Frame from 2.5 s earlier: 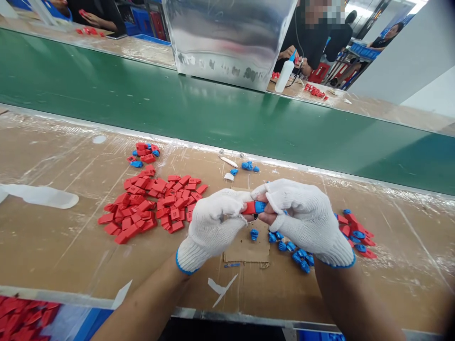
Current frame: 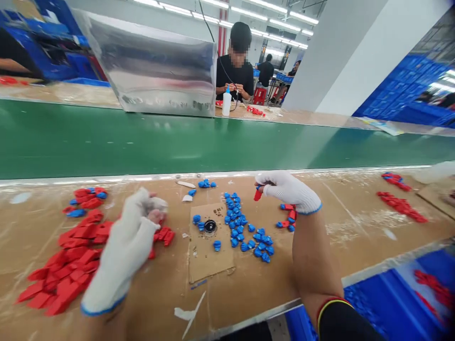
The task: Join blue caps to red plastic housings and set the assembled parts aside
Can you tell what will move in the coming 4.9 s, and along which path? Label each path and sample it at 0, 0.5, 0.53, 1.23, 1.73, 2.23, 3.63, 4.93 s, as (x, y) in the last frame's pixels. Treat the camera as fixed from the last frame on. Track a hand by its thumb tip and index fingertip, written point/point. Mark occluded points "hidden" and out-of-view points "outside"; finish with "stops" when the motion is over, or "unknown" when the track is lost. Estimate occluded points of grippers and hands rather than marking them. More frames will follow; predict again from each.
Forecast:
red plastic housing: hidden hidden hidden hidden (156, 214) (157, 206) (191, 217) (201, 230)
blue plastic cap: hidden hidden hidden hidden hidden (207, 224) (217, 207) (208, 225)
left hand: (163, 208)/(162, 198) (163, 226)/(168, 223) (164, 226)/(169, 223) (164, 236)/(171, 235) (161, 218)/(152, 217) (163, 206)/(150, 209) (191, 221)/(199, 219) (201, 234)/(195, 238)
right hand: (263, 193)/(262, 196) (280, 199)/(279, 201) (275, 200)/(274, 203) (245, 199)/(236, 196) (229, 213)/(227, 218) (217, 223)/(203, 224) (214, 215)/(229, 202) (212, 226)/(217, 233)

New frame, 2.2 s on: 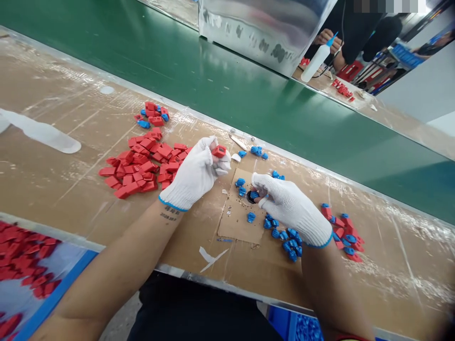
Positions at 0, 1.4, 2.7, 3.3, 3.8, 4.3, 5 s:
red plastic housing: (219, 152) (260, 183) (258, 200) (255, 203) (271, 248) (268, 233) (269, 243)
blue plastic cap: (254, 194) (300, 188) (275, 201) (265, 207) (273, 221) (283, 237) (296, 249)
left hand: (225, 154)/(211, 151) (264, 189)/(261, 188) (254, 203)/(251, 205) (264, 212)/(257, 214) (262, 243)/(273, 243) (268, 236)/(266, 241) (265, 245)/(267, 248)
right hand: (264, 199)/(250, 192) (291, 195)/(324, 191) (277, 204)/(286, 216) (315, 199)/(289, 195) (319, 189)/(257, 230) (385, 180)/(307, 198) (364, 198)/(289, 203)

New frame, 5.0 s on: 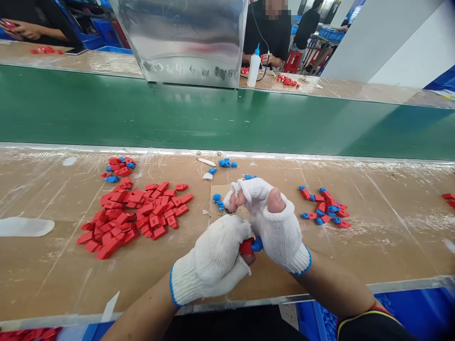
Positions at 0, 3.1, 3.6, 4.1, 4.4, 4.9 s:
pile of assembled red and blue parts: (325, 207) (339, 205) (353, 214) stops
right hand: (271, 187)/(233, 208) (314, 203)/(312, 198) (298, 232)/(287, 228) (294, 214)/(285, 213) (252, 196)/(250, 203) (231, 205)/(222, 210)

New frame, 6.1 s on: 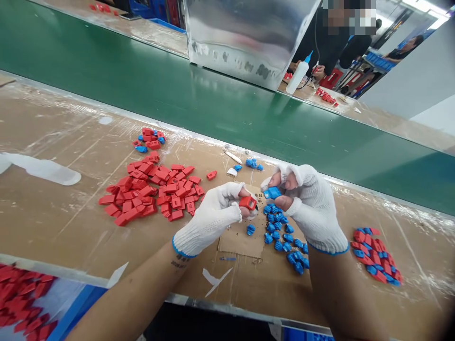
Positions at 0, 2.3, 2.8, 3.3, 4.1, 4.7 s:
blue plastic cap: (272, 192) hidden (354, 270) (360, 271) stops

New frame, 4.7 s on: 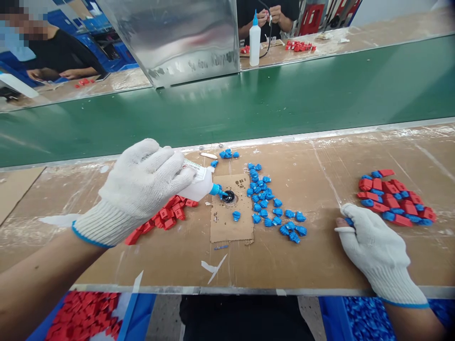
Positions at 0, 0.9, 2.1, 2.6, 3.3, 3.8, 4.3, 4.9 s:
blue plastic cap: (349, 222) (349, 221) (345, 207) (349, 189) stops
blue plastic cap: hidden hidden hidden hidden hidden (238, 173) (229, 195) (229, 195)
right hand: (341, 217)/(339, 209) (341, 218)/(339, 209) (358, 219)/(355, 212) (351, 206)/(357, 209) (263, 185)/(264, 188) (246, 179)/(242, 182) (235, 193)/(230, 200) (236, 190)/(232, 200)

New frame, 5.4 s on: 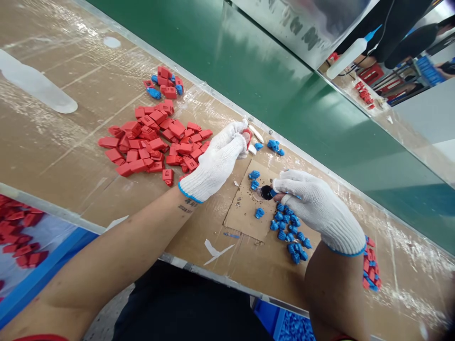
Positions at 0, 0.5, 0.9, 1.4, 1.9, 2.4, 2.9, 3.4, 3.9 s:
red plastic housing: (247, 135) (262, 151) (285, 181) (266, 152) (261, 145) (261, 145) (265, 148) (280, 182) (279, 185)
blue plastic cap: (274, 192) (310, 188) (329, 190) (298, 190) (275, 193) (271, 192) (298, 189) (309, 184) (294, 187)
left hand: (247, 135)/(246, 138) (268, 158)/(258, 146) (295, 188)/(274, 180) (275, 152)/(258, 148) (261, 143)/(253, 141) (263, 142)/(252, 142) (271, 153)/(267, 143) (284, 194)/(278, 177) (285, 200)/(280, 183)
right hand: (286, 194)/(275, 199) (309, 189)/(307, 190) (328, 192)/(324, 186) (302, 191)/(300, 199) (286, 194)/(275, 198) (283, 194)/(272, 199) (299, 189)/(296, 194) (307, 185)/(307, 193) (295, 186)/(297, 200)

